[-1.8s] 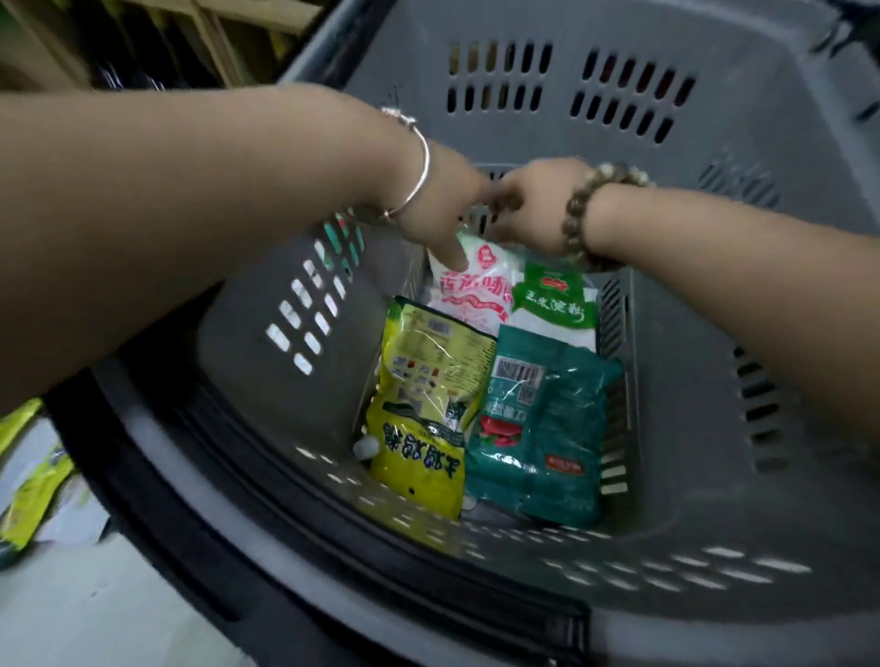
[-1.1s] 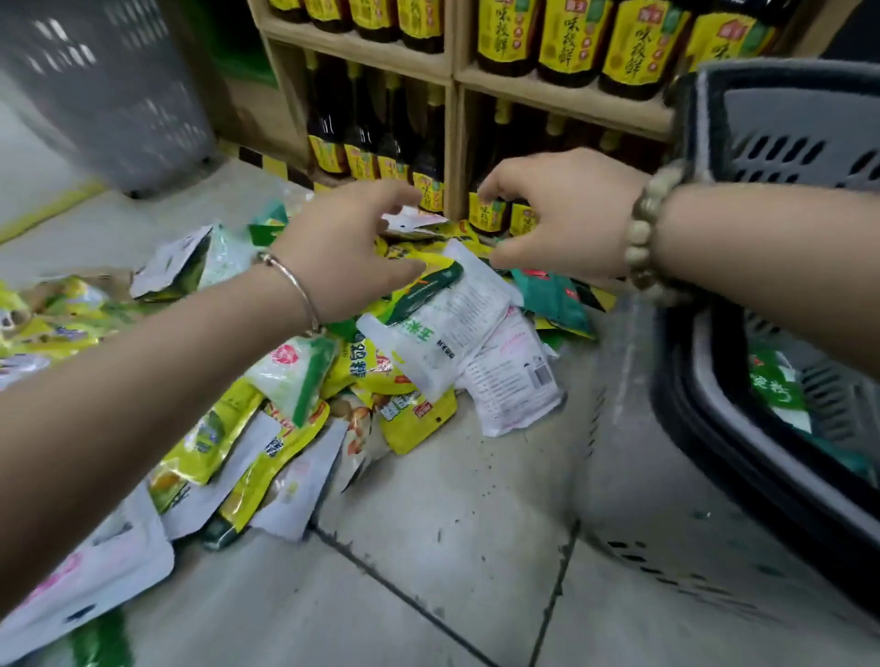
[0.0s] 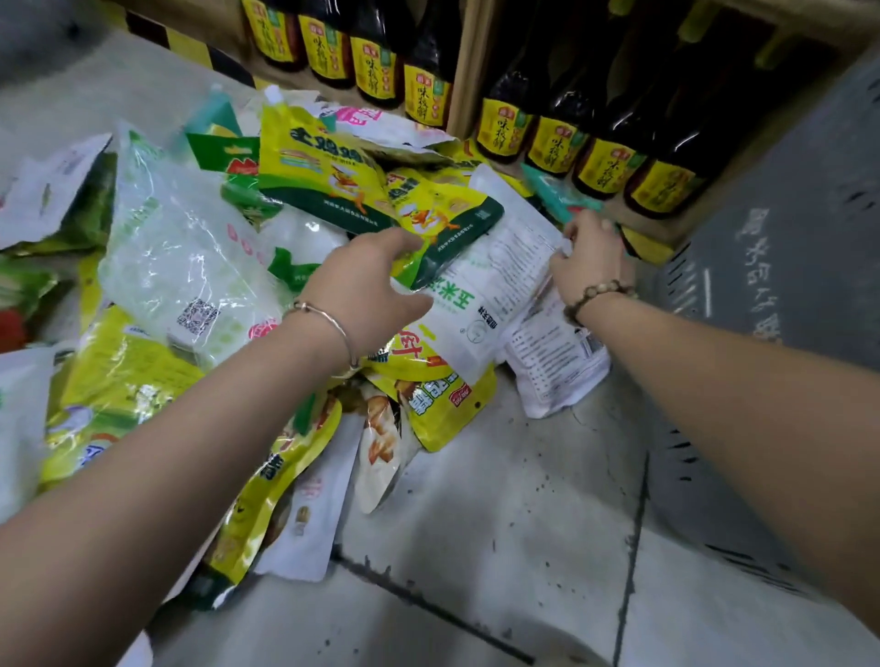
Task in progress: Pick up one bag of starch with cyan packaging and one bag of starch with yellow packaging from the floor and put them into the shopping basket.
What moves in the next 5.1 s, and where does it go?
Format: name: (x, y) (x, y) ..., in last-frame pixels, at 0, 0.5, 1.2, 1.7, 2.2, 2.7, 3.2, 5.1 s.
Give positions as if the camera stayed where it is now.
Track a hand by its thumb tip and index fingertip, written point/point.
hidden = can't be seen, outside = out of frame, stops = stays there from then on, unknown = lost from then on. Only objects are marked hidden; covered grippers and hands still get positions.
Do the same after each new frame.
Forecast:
teal sweet potato starch bag: (555, 197) (577, 217) (487, 141) (377, 332) (321, 345) (325, 335) (337, 288) outside
yellow chicken essence bag: (437, 216) (437, 216) (437, 216) (434, 214) (431, 212) (435, 207) (517, 243) outside
left hand: (432, 291)/(422, 228) (448, 299)/(439, 240) (394, 237)/(337, 153) (345, 309)/(319, 349) (272, 313)/(283, 345) (275, 296)/(292, 315) (294, 265)/(305, 271) outside
right hand: (560, 250)/(567, 232) (581, 246)/(586, 226) (559, 95)/(553, 63) (374, 155)/(376, 151) (433, 219)/(444, 231) (439, 189)/(459, 225) (550, 233)/(584, 242) outside

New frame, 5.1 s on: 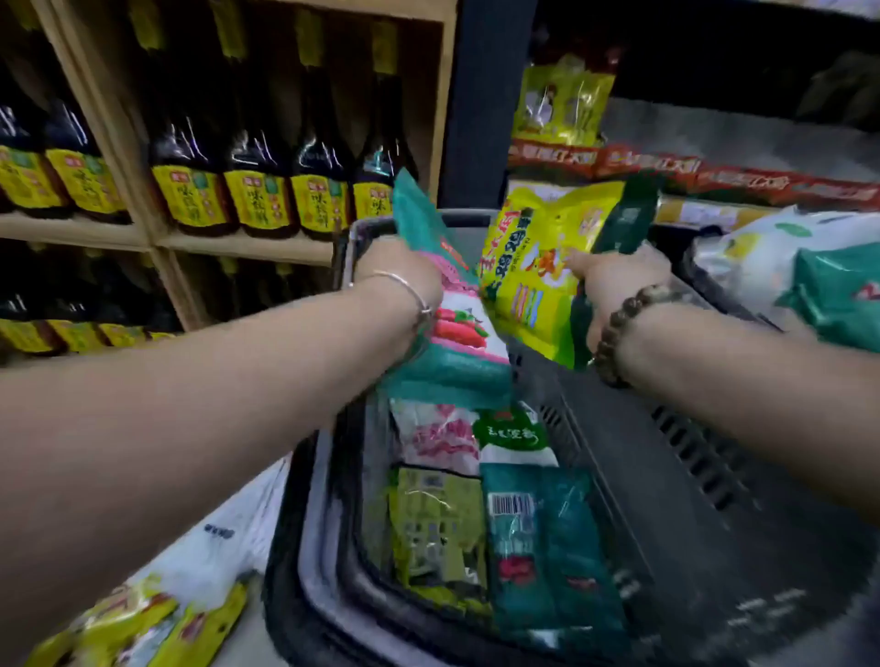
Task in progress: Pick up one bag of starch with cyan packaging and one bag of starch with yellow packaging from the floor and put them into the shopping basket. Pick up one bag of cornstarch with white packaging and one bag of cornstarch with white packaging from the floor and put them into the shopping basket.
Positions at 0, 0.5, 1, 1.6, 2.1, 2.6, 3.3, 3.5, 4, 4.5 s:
teal sweet potato starch bag: (451, 311) (435, 362) (425, 398) (433, 411) (426, 391) (416, 364) hidden hidden hidden hidden
yellow chicken essence bag: (557, 267) (541, 352) (530, 410) (522, 432) (522, 436) (523, 442) (523, 442) hidden hidden hidden

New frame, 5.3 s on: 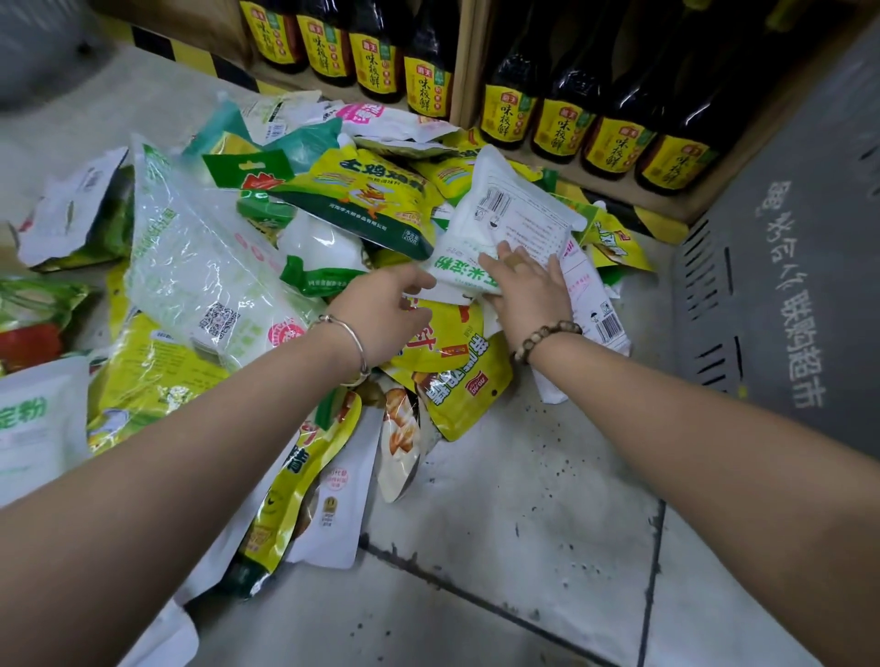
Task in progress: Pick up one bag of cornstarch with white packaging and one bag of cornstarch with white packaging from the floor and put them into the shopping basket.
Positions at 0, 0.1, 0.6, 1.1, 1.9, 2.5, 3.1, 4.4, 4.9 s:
white and green cornstarch bag: (503, 231) (503, 226) (506, 259) (439, 349) (447, 354) (428, 316) outside hidden hidden
white and pink starch bag: (588, 314) (588, 314) (588, 314) (588, 314) (555, 313) (572, 299) outside outside outside
left hand: (428, 303)/(434, 273) (423, 302)/(429, 272) (464, 305)/(459, 246) (426, 320)/(426, 315) (424, 338)/(431, 341) (396, 304)/(402, 293) (223, 42)/(238, 25) unknown
right hand: (492, 287)/(479, 247) (505, 272)/(486, 245) (556, 215)/(550, 220) (460, 286)/(441, 308) (545, 301)/(598, 295) (586, 286)/(580, 312) outside outside unknown

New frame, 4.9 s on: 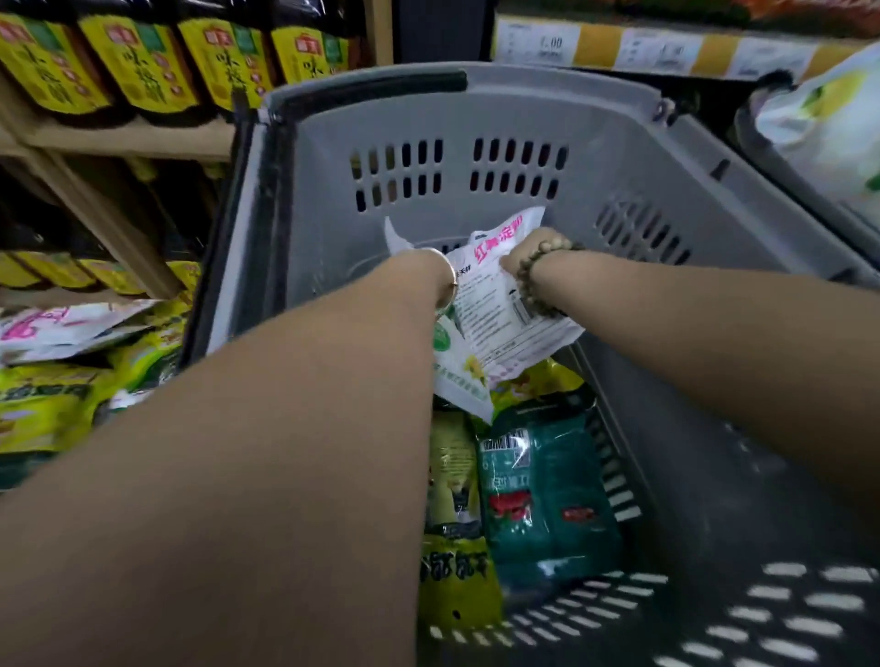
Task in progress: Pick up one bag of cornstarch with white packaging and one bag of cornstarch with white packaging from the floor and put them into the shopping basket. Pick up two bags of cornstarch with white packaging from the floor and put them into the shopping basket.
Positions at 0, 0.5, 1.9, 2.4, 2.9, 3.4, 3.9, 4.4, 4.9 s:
white and green cornstarch bag: hidden (453, 347) (425, 362) hidden hidden hidden hidden hidden hidden
white and pink starch bag: (525, 283) (523, 322) (523, 350) (523, 350) hidden hidden hidden hidden hidden

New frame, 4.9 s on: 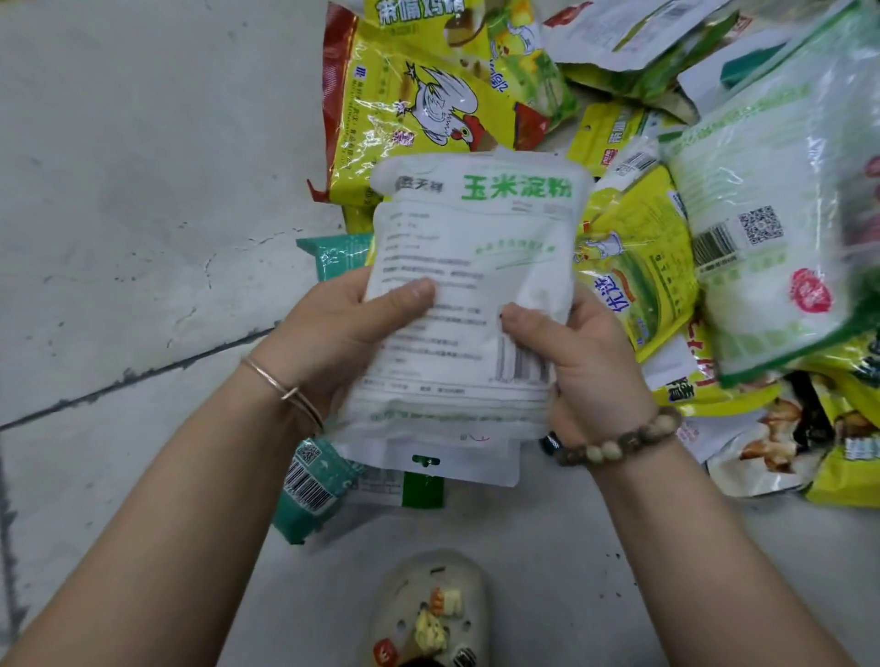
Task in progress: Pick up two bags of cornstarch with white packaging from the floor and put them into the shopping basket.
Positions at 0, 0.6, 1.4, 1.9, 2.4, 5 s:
white and green cornstarch bag: (467, 296) (304, 308) (326, 318) (484, 263) outside hidden
white and pink starch bag: (440, 457) (460, 345) (468, 346) (706, 326) outside hidden
left hand: (442, 289)/(443, 289) (285, 326)/(274, 306) (307, 326)/(298, 310) (442, 294)/(439, 263) (716, 281)/(745, 238) unknown
right hand: (482, 326)/(495, 283) (487, 315)/(517, 318) (470, 312)/(492, 309) (708, 297)/(746, 269) outside unknown

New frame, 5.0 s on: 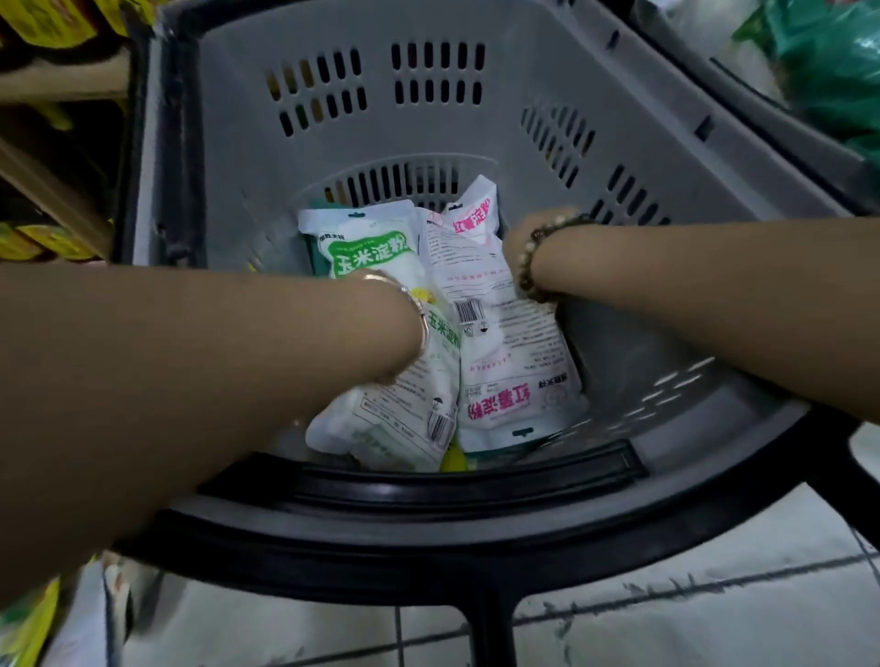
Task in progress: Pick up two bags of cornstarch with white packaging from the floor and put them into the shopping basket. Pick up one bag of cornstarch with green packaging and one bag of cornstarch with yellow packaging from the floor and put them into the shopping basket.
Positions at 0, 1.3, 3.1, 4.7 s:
green-edged cornstarch bag: hidden hidden (153, 355) outside

